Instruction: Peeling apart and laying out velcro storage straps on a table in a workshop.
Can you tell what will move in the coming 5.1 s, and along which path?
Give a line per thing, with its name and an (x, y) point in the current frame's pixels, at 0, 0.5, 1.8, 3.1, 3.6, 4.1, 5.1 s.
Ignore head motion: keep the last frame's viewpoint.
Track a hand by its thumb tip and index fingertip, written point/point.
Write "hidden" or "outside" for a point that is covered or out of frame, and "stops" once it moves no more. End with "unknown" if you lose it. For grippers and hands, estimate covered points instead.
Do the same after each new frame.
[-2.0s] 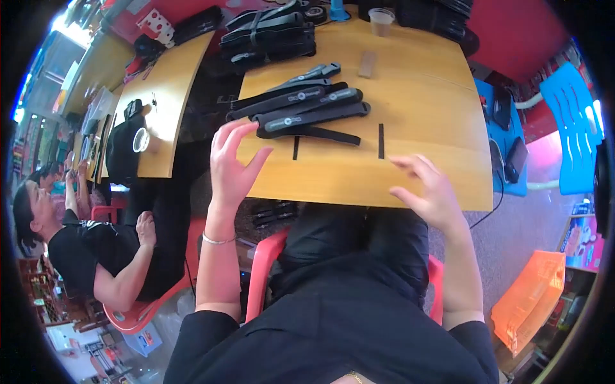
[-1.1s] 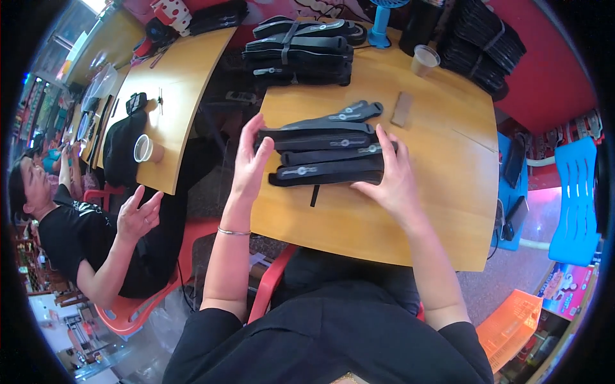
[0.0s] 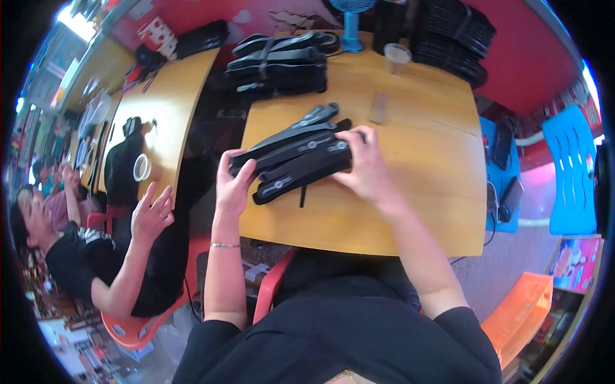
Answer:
loose bunch of black and grey velcro straps: (296, 156) (293, 162) (301, 162) (294, 172) (352, 143) (456, 111) (451, 106)
left hand: (255, 159)/(248, 149) (250, 168)/(236, 150) (304, 158)/(291, 116) (298, 182)/(299, 140) (370, 155)/(366, 113) (466, 117)/(472, 92) (287, 138)/(292, 134)
right hand: (339, 172)/(345, 133) (333, 185)/(343, 146) (451, 162)/(460, 147) (329, 188)/(336, 154) (389, 165)/(410, 130) (470, 137)/(493, 121) (498, 127)/(497, 120)

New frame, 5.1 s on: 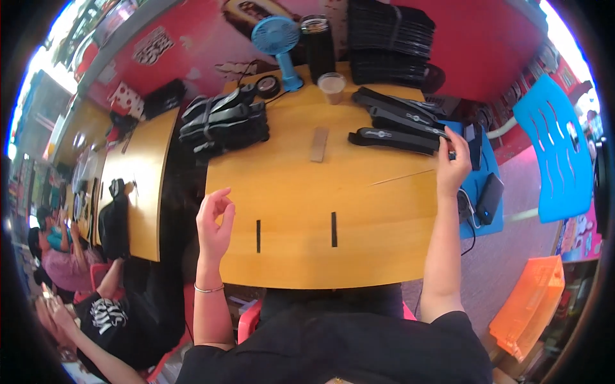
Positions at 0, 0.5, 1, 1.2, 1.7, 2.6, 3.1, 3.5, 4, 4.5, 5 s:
left hand: (231, 198)/(236, 194) (241, 212)/(240, 208) outside outside outside (266, 207)/(265, 191) (253, 190)/(251, 184) (251, 191)/(238, 175) (254, 191)/(246, 179) (253, 190)/(248, 181) (254, 191)/(253, 191)
right hand: (450, 135)/(448, 127) (402, 170)/(399, 165) (402, 182)/(395, 180) (402, 181)/(396, 176) (400, 179)/(395, 173) (393, 180)/(391, 178) (392, 181)/(389, 179) (393, 184)/(389, 182) (395, 182)/(393, 181) (397, 181)/(394, 181) (378, 158)/(384, 145)

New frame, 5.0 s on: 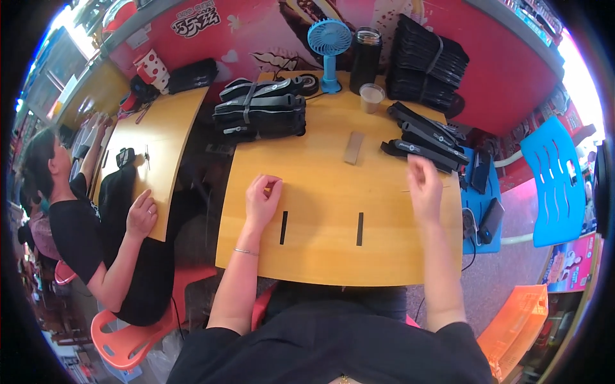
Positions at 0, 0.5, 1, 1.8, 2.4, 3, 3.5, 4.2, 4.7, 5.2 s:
left hand: (282, 180)/(281, 180) (283, 182)/(282, 182) (283, 181)/(283, 181) (284, 178)/(283, 174) (229, 194)/(203, 143) unknown
right hand: (408, 167)/(414, 157) (363, 104)/(388, 78) (369, 98)/(391, 73) (416, 196)/(409, 198) (402, 217)/(401, 215) stops

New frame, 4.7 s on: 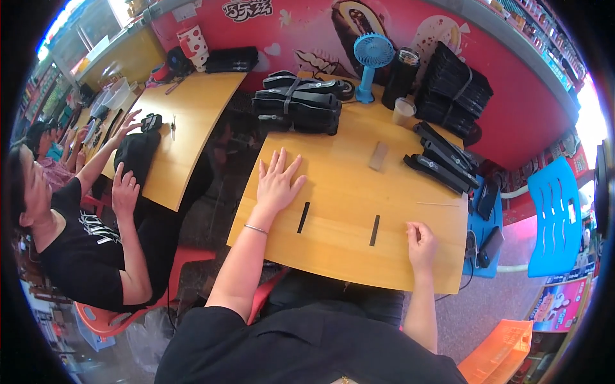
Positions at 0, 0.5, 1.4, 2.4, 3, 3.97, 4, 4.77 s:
loose bunch of black and grey velcro straps: (443, 159) (443, 159) (443, 159) (443, 159) (443, 159) (441, 161) (441, 161) (436, 170)
left hand: (306, 175)/(301, 153) (306, 175)/(301, 153) (306, 174)/(300, 154) (292, 108)/(288, 99) (268, 232)/(268, 213) (268, 230)/(268, 218) (273, 231)/(274, 219) (437, 177)/(435, 178)
right hand: (414, 225)/(414, 224) (414, 224)/(414, 224) (415, 223)/(414, 222) (415, 225)/(415, 225) (418, 221)/(417, 219) (445, 159)/(457, 142) (444, 161)/(456, 141) (444, 180)/(455, 152)

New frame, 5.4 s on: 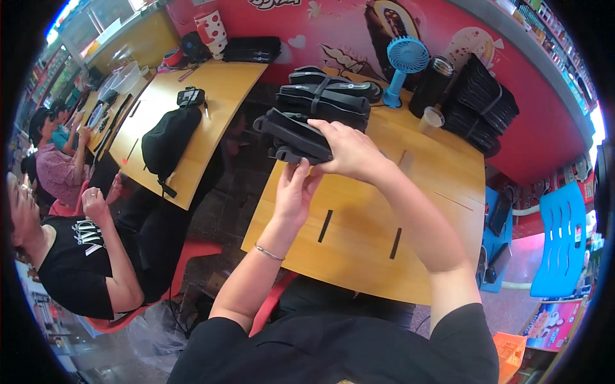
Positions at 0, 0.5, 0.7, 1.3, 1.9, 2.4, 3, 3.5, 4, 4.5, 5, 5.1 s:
loose bunch of black and grey velcro straps: (300, 137) (320, 146) (319, 146) (318, 147) (314, 133) (328, 144) stops
single black and grey velcro strap: hidden (301, 135) (300, 136) (305, 131) (309, 153) (397, 162) (372, 220) (349, 236) (330, 222) (336, 223) stops
left hand: (305, 157)/(309, 149) (307, 170)/(305, 163) (313, 168)/(294, 148) (315, 163)/(301, 150) (316, 159)/(276, 117) (330, 171)/(340, 140) (381, 228)/(380, 197) (350, 217)/(352, 216) (327, 194)/(342, 209) (334, 200)/(347, 209) (338, 202)/(349, 208) (343, 205)/(350, 210)
right hand: (321, 167)/(321, 121) (319, 147)/(318, 124) (321, 148)/(319, 129) (321, 135)/(326, 127) (324, 162)/(335, 153) (422, 188)/(420, 179) (394, 244)/(391, 232) (468, 220)/(470, 215) (455, 220)/(456, 218) (453, 198)/(458, 189) (450, 207)/(452, 204) (450, 208)/(452, 204)

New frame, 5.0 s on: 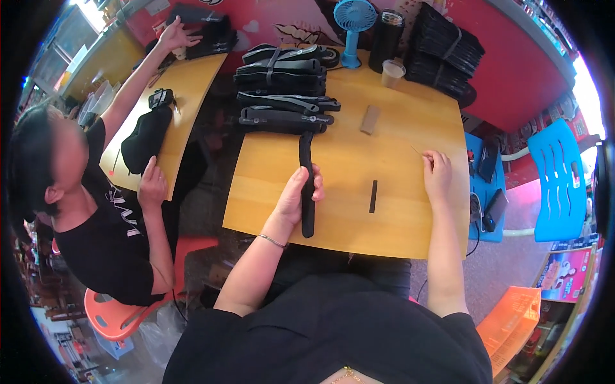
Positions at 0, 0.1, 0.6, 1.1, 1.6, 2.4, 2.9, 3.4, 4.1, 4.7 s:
single black and grey velcro strap: (307, 184) (308, 187) (302, 188) (303, 186) (312, 179) (308, 176) (312, 176) (310, 165) (302, 161) (340, 186)
thin wooden stick: (421, 153) (419, 153) (421, 155) (382, 109) (358, 169) (365, 195) (357, 205) (355, 216) (339, 213) (337, 200)
small brown rectangular strip: (370, 119) (370, 119) (370, 119) (371, 119) (357, 115) stops
left hand: (304, 164)/(318, 169) (310, 166)/(319, 171) (301, 162)/(319, 171) (297, 161)/(320, 169) (296, 164)/(324, 161) (347, 200)/(342, 176) (350, 212)/(350, 195) (349, 210)/(347, 182) (339, 222)/(337, 176) (352, 228)/(354, 202)
right hand: (429, 156)/(430, 152) (428, 156)/(430, 152) (426, 154)/(426, 151) (371, 127)/(387, 118) (354, 184)/(354, 159) (355, 208)/(360, 195) (355, 216)/(358, 202) (352, 219)/(357, 204) (343, 225)/(348, 209) (340, 222)/(346, 191)

